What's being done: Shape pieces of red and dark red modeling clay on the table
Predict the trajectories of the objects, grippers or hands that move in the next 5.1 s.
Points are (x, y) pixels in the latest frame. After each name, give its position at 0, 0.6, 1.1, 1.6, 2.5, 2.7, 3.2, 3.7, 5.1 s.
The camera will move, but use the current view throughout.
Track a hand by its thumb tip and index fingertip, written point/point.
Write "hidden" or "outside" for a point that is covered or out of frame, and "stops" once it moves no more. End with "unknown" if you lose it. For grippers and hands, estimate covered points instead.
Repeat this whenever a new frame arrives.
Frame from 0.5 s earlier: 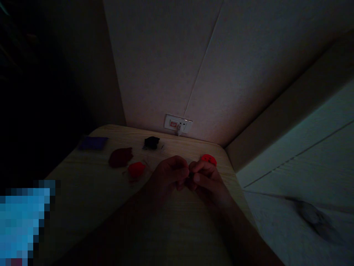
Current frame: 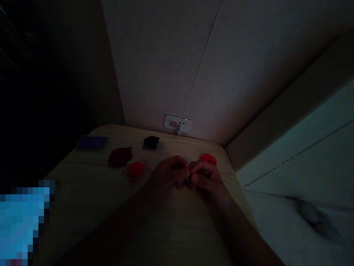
small dark clay strip: (190, 175) (191, 173) (191, 171) (193, 172) (191, 172) (190, 172) (190, 173) (189, 174) (188, 167)
left hand: (192, 171)/(186, 171) (192, 173)/(186, 171) (195, 176)/(185, 170) (190, 171)/(186, 169) (190, 174)/(187, 172) (190, 174)/(186, 174) (189, 174)/(186, 173) (186, 172)/(183, 169) (174, 156)/(180, 162)
right hand: (192, 177)/(191, 174) (192, 177)/(190, 174) (195, 170)/(191, 172) (197, 173)/(194, 170) (193, 174)/(192, 171) (192, 174)/(191, 171) (193, 175)/(191, 172) (192, 175)/(192, 172) (187, 170)/(189, 165)

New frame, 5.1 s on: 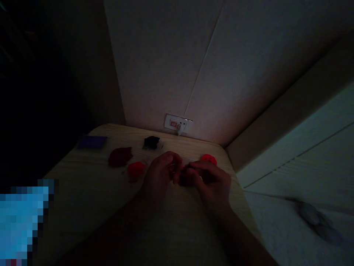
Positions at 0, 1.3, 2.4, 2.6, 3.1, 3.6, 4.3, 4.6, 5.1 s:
left hand: (175, 156)/(180, 162) (172, 155)/(177, 162) (187, 163)/(182, 166) (189, 164)/(183, 168) (187, 165)/(182, 169) (176, 158)/(183, 166) (188, 165)/(183, 171) (188, 165)/(184, 171) (186, 165)/(185, 168)

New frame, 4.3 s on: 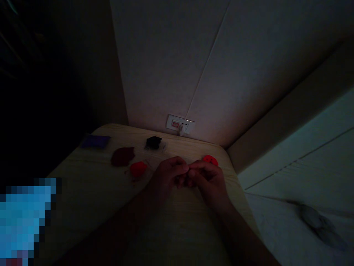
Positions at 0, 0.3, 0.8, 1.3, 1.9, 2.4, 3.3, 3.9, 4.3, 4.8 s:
left hand: (190, 166)/(185, 171) (190, 166)/(186, 172) (188, 165)/(186, 169) (189, 166)/(187, 170) (182, 157)/(185, 168) (178, 156)/(183, 165) (188, 163)/(186, 165) (187, 165)/(185, 164) stops
right hand: (189, 171)/(188, 170) (186, 172)/(189, 171) (188, 173)/(191, 168) (187, 172)/(191, 170) (189, 168)/(189, 165) (191, 165)/(188, 165) (187, 169)/(186, 166) (189, 169)/(188, 167) (189, 169)/(187, 169) (194, 165)/(193, 165)

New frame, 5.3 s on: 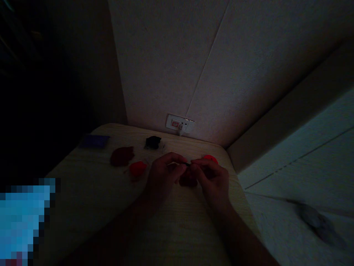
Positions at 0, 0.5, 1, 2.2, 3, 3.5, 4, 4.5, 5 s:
small dark clay strip: (188, 165) (192, 162) (202, 161) (185, 180) stops
left hand: (186, 165)/(185, 163) (184, 159)/(184, 160) (179, 158)/(178, 159) (178, 176)/(183, 169) stops
right hand: (192, 165)/(191, 164) (196, 162)/(196, 163) (205, 161)/(206, 156) (191, 181)/(189, 182) (189, 184)/(190, 182) (190, 183)/(190, 182) (190, 183)/(190, 183) (190, 183)/(190, 183) (190, 183)/(188, 179)

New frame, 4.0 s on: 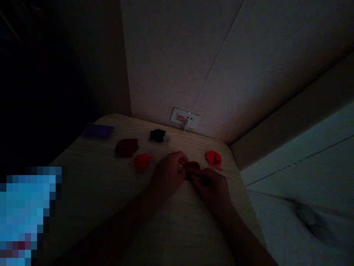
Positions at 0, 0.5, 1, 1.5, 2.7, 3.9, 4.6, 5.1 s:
black clay lump: (158, 135) (158, 135) (158, 135) (158, 135) (158, 135) (158, 135) (160, 130) (175, 154)
left hand: (181, 171)/(187, 163) (181, 171)/(187, 163) (181, 170)/(187, 163) (182, 170)/(188, 163) (181, 168)/(186, 161) (165, 136)/(158, 131) (167, 135)/(159, 126) (185, 162)/(182, 153)
right hand: (194, 177)/(194, 178) (194, 177)/(194, 177) (194, 177)/(192, 173) (194, 178)/(193, 174) (207, 165)/(208, 178) (205, 171)/(204, 185) (209, 167)/(207, 181) (220, 152)/(211, 156)

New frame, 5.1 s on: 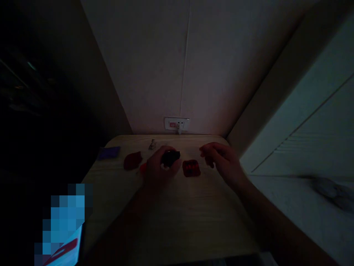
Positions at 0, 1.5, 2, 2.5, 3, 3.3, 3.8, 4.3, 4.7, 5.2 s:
black clay lump: (170, 157) (180, 183) (172, 176) (172, 169) (173, 169) (181, 179) (182, 180) (182, 179) stops
left hand: (178, 162)/(175, 155) (186, 191)/(188, 173) (177, 178)/(177, 170) (174, 164)/(176, 167) (176, 165)/(178, 167) (187, 185)/(187, 172) (187, 185)/(191, 171) (188, 183)/(191, 169) stops
right hand: (204, 146)/(200, 152) (188, 186)/(192, 194) (211, 167)/(210, 181) (203, 164)/(201, 170) (204, 161)/(205, 172) (188, 178)/(194, 190) (190, 179)/(196, 189) (190, 177)/(195, 186) (192, 176)/(194, 183) (191, 174)/(194, 184)

